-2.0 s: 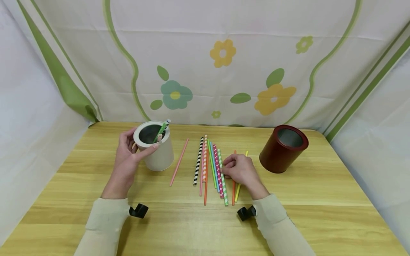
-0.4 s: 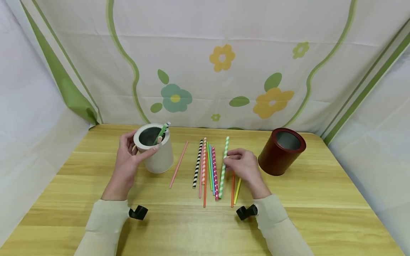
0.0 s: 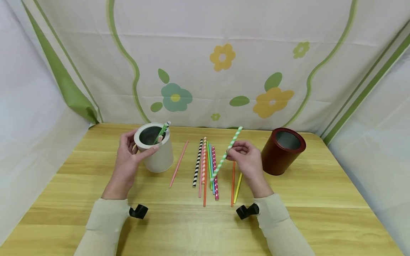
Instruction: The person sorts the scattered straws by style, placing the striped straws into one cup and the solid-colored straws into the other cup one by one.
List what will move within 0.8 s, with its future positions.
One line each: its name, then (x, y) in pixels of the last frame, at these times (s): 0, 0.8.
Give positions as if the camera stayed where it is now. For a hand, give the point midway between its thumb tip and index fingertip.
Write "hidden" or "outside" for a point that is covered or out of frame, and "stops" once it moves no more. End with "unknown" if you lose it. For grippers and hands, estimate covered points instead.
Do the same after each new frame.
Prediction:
light green and white striped straw: (226, 154) (219, 131)
right hand: (230, 149) (224, 129)

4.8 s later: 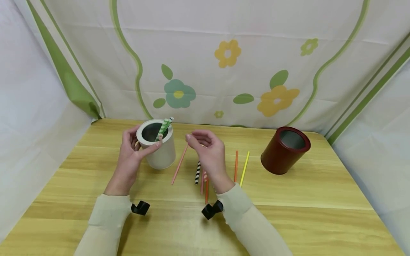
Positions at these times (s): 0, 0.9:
right hand: (188, 135) (216, 152)

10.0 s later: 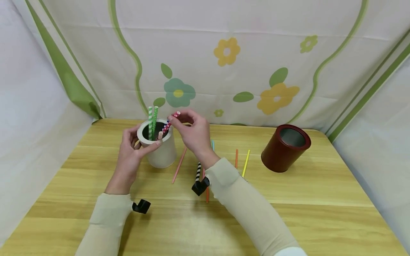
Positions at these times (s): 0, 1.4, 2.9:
right hand: (169, 116) (206, 145) (208, 150)

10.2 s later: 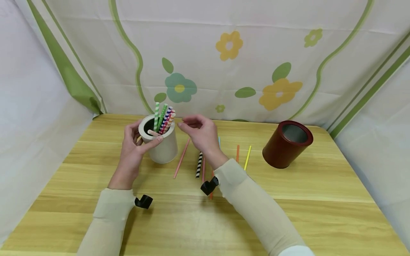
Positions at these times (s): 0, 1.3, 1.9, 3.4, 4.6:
black and white striped straw: (199, 164) (200, 154) (201, 154) (201, 154) (206, 135)
right hand: (179, 122) (200, 145) (200, 147) (199, 146) (209, 128)

